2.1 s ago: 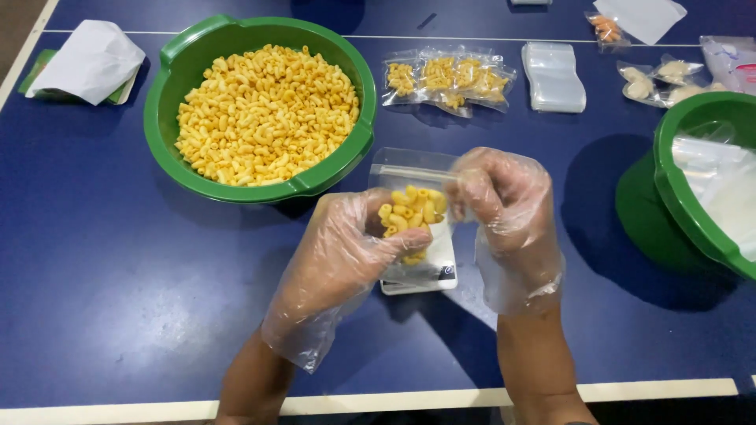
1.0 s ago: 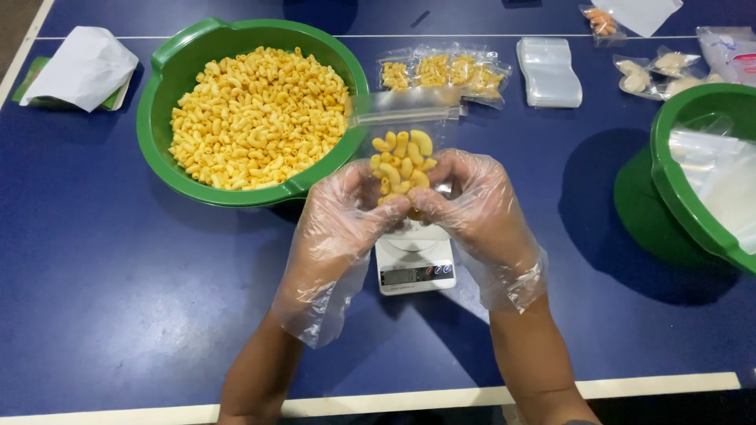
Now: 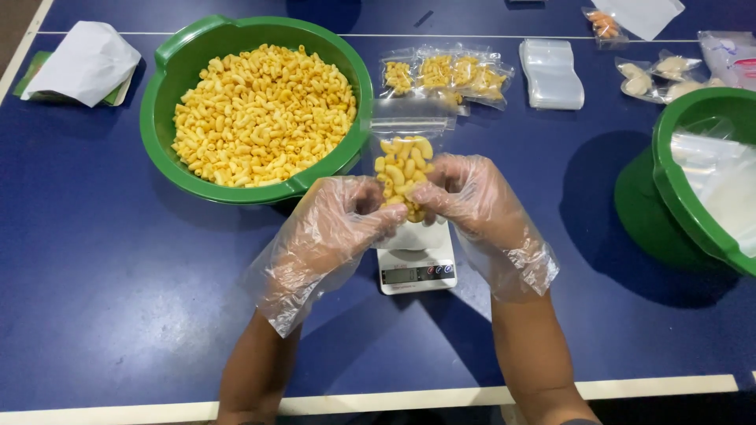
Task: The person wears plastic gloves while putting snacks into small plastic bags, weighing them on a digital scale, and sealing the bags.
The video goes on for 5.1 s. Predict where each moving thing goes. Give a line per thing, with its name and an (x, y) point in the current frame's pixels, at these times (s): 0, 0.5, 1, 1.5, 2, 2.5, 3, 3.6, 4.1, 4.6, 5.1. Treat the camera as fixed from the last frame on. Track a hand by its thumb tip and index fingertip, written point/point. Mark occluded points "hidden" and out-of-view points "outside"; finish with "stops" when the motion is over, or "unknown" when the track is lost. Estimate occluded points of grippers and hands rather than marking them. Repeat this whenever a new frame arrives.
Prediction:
small zip bag filled with macaroni snacks: (404, 172) (399, 194) (415, 233) (408, 239) (408, 244) (413, 251) (413, 243) (407, 185) (389, 172) (382, 158) (405, 162)
left hand: (412, 209)/(384, 221) (430, 196)/(412, 199) (432, 210)/(415, 221) (403, 205)/(406, 207) (399, 191)/(412, 190) (399, 202)/(409, 197) (403, 187)/(397, 186) (429, 209)/(408, 183) (434, 199)/(414, 178) (419, 200)/(405, 176) (432, 186)/(415, 188)
right hand: (403, 196)/(413, 202) (400, 217)/(415, 215) (405, 197)/(422, 206) (399, 202)/(416, 207) (400, 195)/(415, 214) (399, 205)/(420, 222) (398, 199)/(409, 213) (395, 208)/(402, 197) (406, 178)/(414, 186) (401, 186)/(411, 194) (402, 176)/(414, 181)

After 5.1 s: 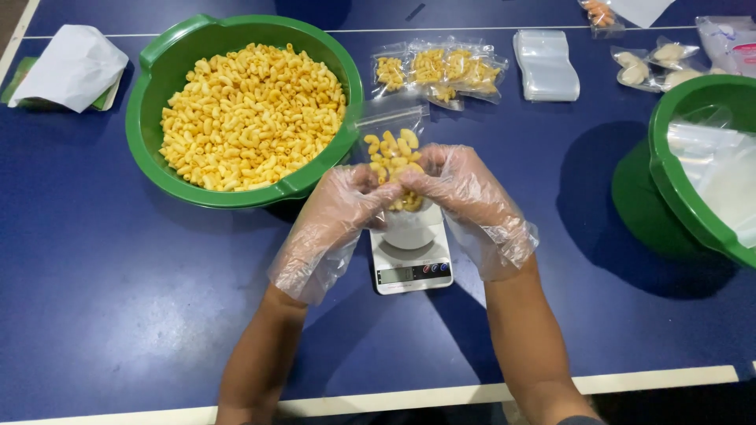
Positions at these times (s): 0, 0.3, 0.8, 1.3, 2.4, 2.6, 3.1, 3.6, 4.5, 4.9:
small zip bag filled with macaroni snacks: (395, 162) (393, 165) (428, 134) (403, 65) (376, 63) (387, 56) (399, 52) (410, 52) (402, 64) (402, 64)
left hand: (422, 186)/(406, 188) (418, 191)/(401, 168) (421, 173)/(418, 176) (391, 97)/(396, 98) (383, 71)/(344, 53) (404, 70)/(371, 54) (428, 52)/(383, 33) (442, 61)/(398, 39) (335, 312)/(338, 307) unknown
right hand: (392, 176)/(405, 181) (392, 183)/(406, 179) (441, 173)/(445, 179) (470, 141)/(464, 145) (475, 135)/(470, 144) (474, 133)/(468, 141) (471, 132)/(464, 140) (469, 133)/(462, 140) (494, 129)/(487, 134) (531, 123)/(528, 125)

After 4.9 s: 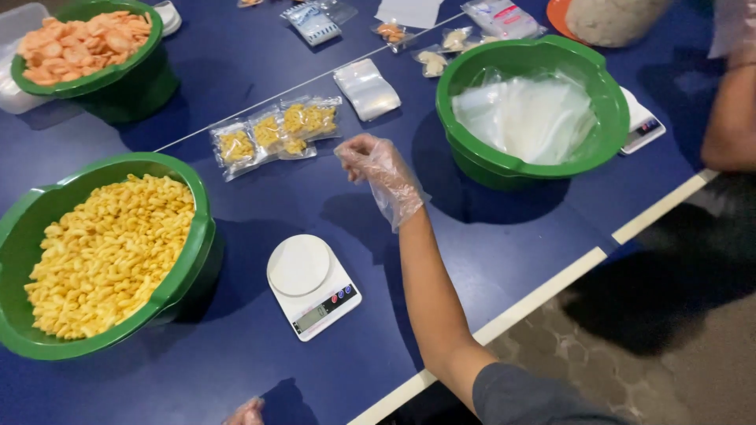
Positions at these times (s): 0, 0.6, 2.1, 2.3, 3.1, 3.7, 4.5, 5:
small clear zip bag: hidden hidden (537, 85) (553, 51) (278, 264) (287, 254) (277, 254) (276, 254)
right hand: (337, 152)/(339, 153) (387, 203)/(395, 202) (568, 67)/(554, 71) (591, 11)/(590, 22) (312, 260)/(316, 269) (298, 289)/(307, 267) (288, 297)/(295, 281) (294, 293)/(300, 281)

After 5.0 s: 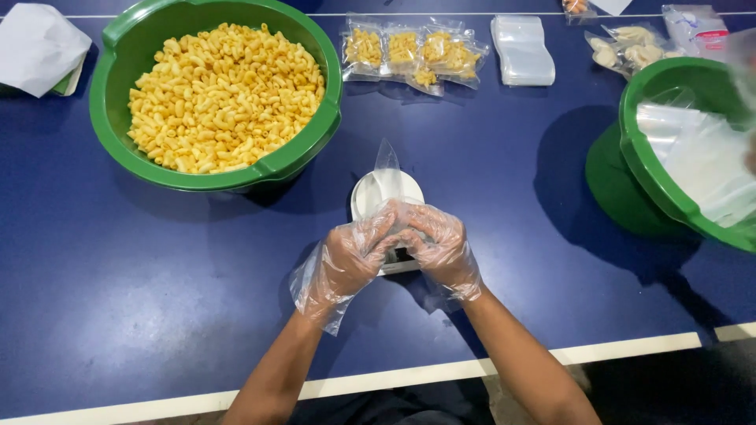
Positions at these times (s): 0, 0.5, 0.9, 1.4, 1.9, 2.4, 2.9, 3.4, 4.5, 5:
small clear zip bag: (386, 181) (387, 178) (386, 178) (380, 180) (398, 190) (405, 198) (405, 201) (405, 200) (403, 196) (392, 192)
left hand: (398, 238)/(394, 219) (392, 238)/(392, 218) (390, 236)/(392, 216) (395, 231)/(387, 219) (398, 233)/(392, 231) (396, 241)/(384, 244) (400, 253)/(385, 247) (395, 250)/(383, 248) (403, 240)/(398, 220) (403, 237)/(387, 247)
right hand: (389, 229)/(399, 219) (388, 229)/(397, 217) (386, 230)/(392, 216) (382, 232)/(386, 217) (389, 228)/(386, 222) (388, 235)/(390, 228) (389, 243)/(393, 231) (389, 241)/(393, 232) (397, 231)/(390, 233) (405, 224)/(407, 229)

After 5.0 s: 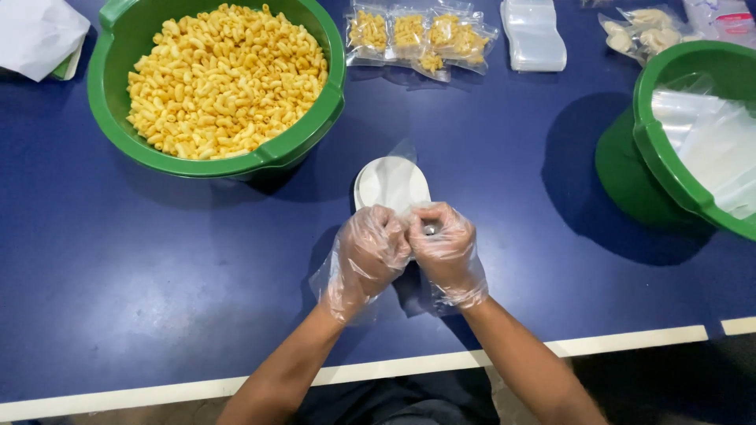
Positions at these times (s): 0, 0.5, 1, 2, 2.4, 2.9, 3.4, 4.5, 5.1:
small clear zip bag: (397, 181) (388, 181) (384, 216) (395, 224) (395, 229) (381, 211) (187, 56) (152, 45) (166, 51)
left hand: (407, 226)/(392, 237) (416, 239)/(415, 228) (414, 235)/(422, 211) (403, 221)/(392, 222) (402, 221)/(403, 203) (381, 187)/(366, 169) (190, 37)/outside (160, 44)/(146, 40) (171, 52)/(168, 52)
right hand: (410, 214)/(412, 218) (411, 207)/(409, 195) (398, 223)/(403, 222) (386, 231)/(392, 234) (393, 234)/(398, 231) (377, 187)/(378, 191) (185, 64)/(160, 16) (268, 53)/(268, 48) (211, 37)/(208, 33)

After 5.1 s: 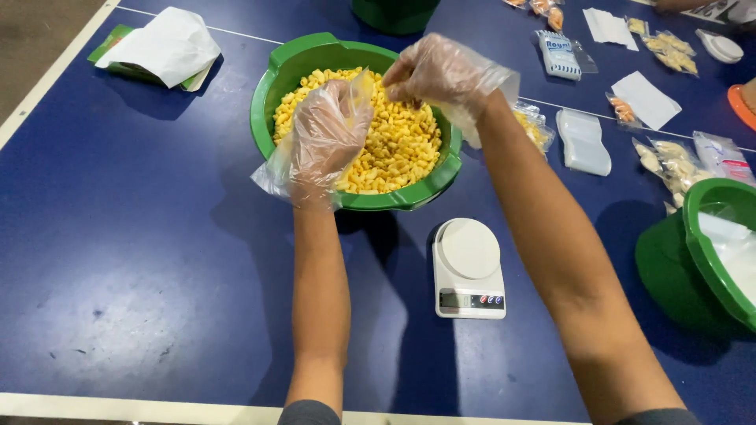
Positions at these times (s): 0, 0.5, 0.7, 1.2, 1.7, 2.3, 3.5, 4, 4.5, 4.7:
handful of yellow macaroni snacks: (402, 90) (389, 72) (389, 64) (389, 69) (391, 79) (379, 81) (383, 56) (373, 78) stops
left hand: (365, 102)/(356, 100) (369, 105)/(360, 105) (371, 106)/(359, 103) (366, 106)/(356, 103) (372, 106)/(354, 96) (377, 104)/(356, 101) (388, 107)/(360, 92) stops
right hand: (385, 96)/(382, 92) (373, 88)/(373, 78) (368, 81)/(375, 74) (369, 82)/(375, 75) (386, 90)/(380, 85) (377, 89)/(376, 86) (382, 79)/(378, 67) (374, 75)/(370, 76) (372, 80)/(376, 75) (367, 80)/(380, 79)

